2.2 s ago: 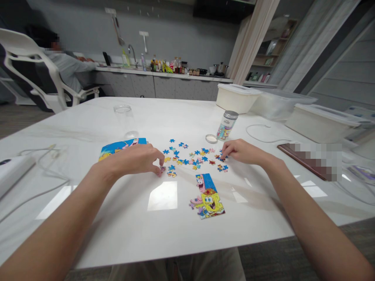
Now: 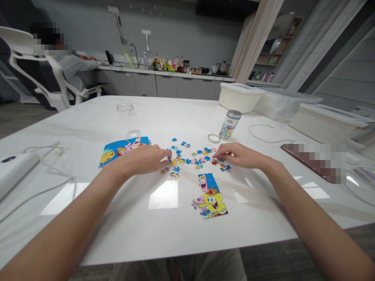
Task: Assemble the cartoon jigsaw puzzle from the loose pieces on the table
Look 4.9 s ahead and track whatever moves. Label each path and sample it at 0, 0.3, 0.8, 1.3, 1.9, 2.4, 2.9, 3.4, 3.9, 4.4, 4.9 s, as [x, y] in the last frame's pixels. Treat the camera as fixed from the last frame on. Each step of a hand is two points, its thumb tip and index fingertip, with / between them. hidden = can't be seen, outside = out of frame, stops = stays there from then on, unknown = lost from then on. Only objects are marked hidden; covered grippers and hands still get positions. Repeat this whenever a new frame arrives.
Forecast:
right hand: [225, 158]/[214, 162] [225, 159]/[215, 165] [206, 164]/[198, 161] [207, 164]/[201, 162] [213, 164]/[207, 163] [215, 164]/[214, 162] [216, 154]/[218, 155] [214, 162]/[213, 161] [225, 147]/[222, 148] [227, 153]/[224, 152] [210, 153]/[204, 152]

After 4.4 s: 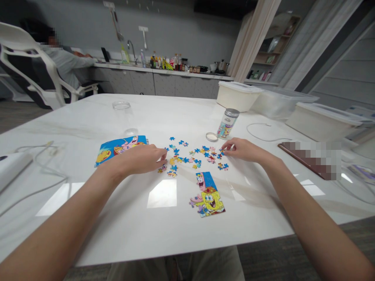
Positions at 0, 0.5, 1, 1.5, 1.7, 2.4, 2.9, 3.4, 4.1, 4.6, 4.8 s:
blue puzzle piece: hidden hidden hidden [164, 162] [163, 161] [164, 154] [181, 211] [177, 200] [176, 202] [180, 198] [180, 196]
left hand: [163, 160]/[160, 163] [164, 160]/[160, 164] [173, 154]/[180, 151] [165, 158]/[164, 159] [161, 162]/[160, 162] [165, 160]/[163, 158] [182, 200]/[184, 206] [180, 203]/[182, 202] [177, 205]/[183, 202] [179, 206]/[187, 195] [179, 206]/[185, 192]
right hand: [225, 152]/[222, 151] [208, 151]/[202, 151] [209, 150]/[203, 150] [208, 151]/[202, 152] [208, 152]/[202, 152] [208, 152]/[203, 153] [208, 152]/[202, 152] [208, 153]/[202, 154] [213, 150]/[207, 150] [214, 147]/[210, 151] [207, 152]/[201, 153]

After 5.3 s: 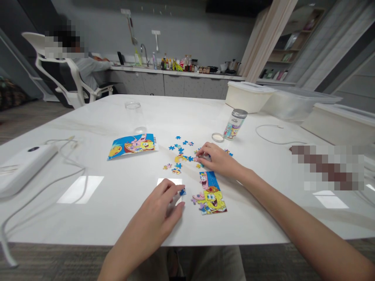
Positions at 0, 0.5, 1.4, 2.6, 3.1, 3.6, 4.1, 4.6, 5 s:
pink puzzle piece: [197, 159] [193, 172] [192, 189] [197, 190] [196, 191] [196, 196] [195, 196] [196, 195] [203, 183]
left hand: [181, 202]/[186, 191] [185, 195]/[187, 191] [192, 190]/[192, 194] [195, 223]/[205, 222] [194, 223]/[205, 220] [193, 219]/[205, 220] [193, 223]/[201, 214] [195, 225]/[201, 209] [194, 226]/[202, 213]
right hand: [198, 159]/[197, 159] [194, 177]/[191, 171] [193, 191]/[193, 190] [194, 186]/[198, 190] [196, 190]/[198, 193] [199, 193]/[196, 195] [199, 193]/[196, 196] [199, 191]/[196, 196] [203, 182]/[203, 188]

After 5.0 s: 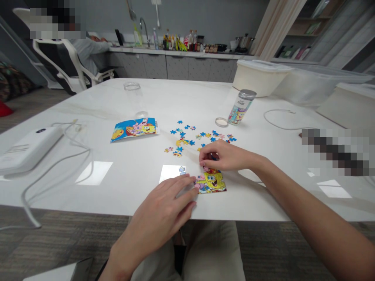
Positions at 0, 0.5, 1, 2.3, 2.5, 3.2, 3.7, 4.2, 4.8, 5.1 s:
pink puzzle piece: [203, 166] [200, 153] [214, 133] [227, 128] [227, 129] hidden hidden hidden hidden hidden
pink and yellow puzzle piece: [169, 149] [169, 149] hidden [168, 151] [169, 150] [168, 154] [167, 156] [165, 159] [175, 158] [194, 165]
left hand: [192, 203]/[201, 192] [186, 195]/[193, 185] [183, 138]/[176, 143] [167, 151]/[166, 148] [164, 151]/[167, 152] [163, 155]/[165, 154] [162, 158]/[163, 157] [159, 160]/[162, 159] [171, 158]/[172, 159] [193, 163]/[190, 167]
right hand: [203, 165]/[203, 170] [201, 153]/[203, 157] [216, 130]/[216, 135] [229, 128]/[228, 133] [227, 128]/[228, 134] [227, 130]/[227, 135] [227, 130]/[226, 135] stops

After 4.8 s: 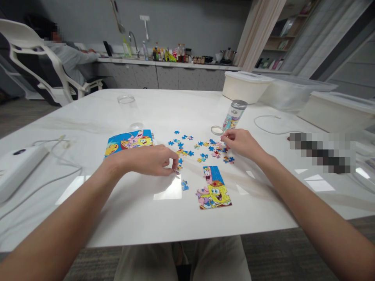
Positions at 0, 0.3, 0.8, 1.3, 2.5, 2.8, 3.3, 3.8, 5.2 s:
pink and yellow puzzle piece: [176, 172] [198, 178] [201, 182] [190, 169] hidden hidden hidden hidden hidden
pink patterned puzzle piece: hidden hidden hidden [216, 153] [214, 153] [214, 153] [208, 158] [201, 178] [202, 172]
left hand: [172, 172]/[173, 172] [196, 176]/[193, 180] [203, 180]/[197, 184] [190, 168]/[184, 170] [173, 153]/[174, 155] [173, 152]/[174, 155] [174, 152]/[175, 154] [172, 152]/[174, 156] [206, 168]/[198, 172]
right hand: [223, 139]/[222, 143] [223, 140]/[221, 144] [222, 140]/[221, 144] [229, 135]/[226, 138] [216, 155]/[215, 154] [216, 155]/[216, 155] [209, 159]/[211, 159] [203, 178]/[201, 178] [201, 173]/[203, 165]

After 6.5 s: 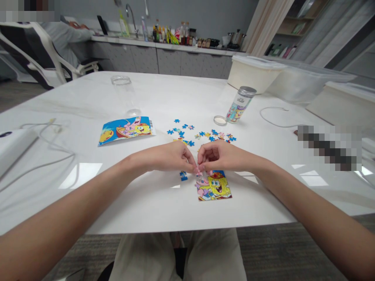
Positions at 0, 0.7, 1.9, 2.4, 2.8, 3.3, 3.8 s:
pink patterned puzzle piece: [198, 171] [200, 167] [201, 162] [201, 162] [201, 161] [211, 139] [228, 143]
left hand: [198, 174]/[194, 174] [198, 170]/[193, 171] [197, 167]/[193, 167] [196, 165]/[193, 166] [196, 165]/[192, 166] [175, 135]/[170, 139] [172, 137]/[166, 143]
right hand: [201, 172]/[200, 167] [200, 167]/[202, 165] [202, 162]/[203, 155] [204, 165]/[204, 157] [205, 164]/[203, 157] [213, 141]/[212, 141] [231, 144]/[228, 146]

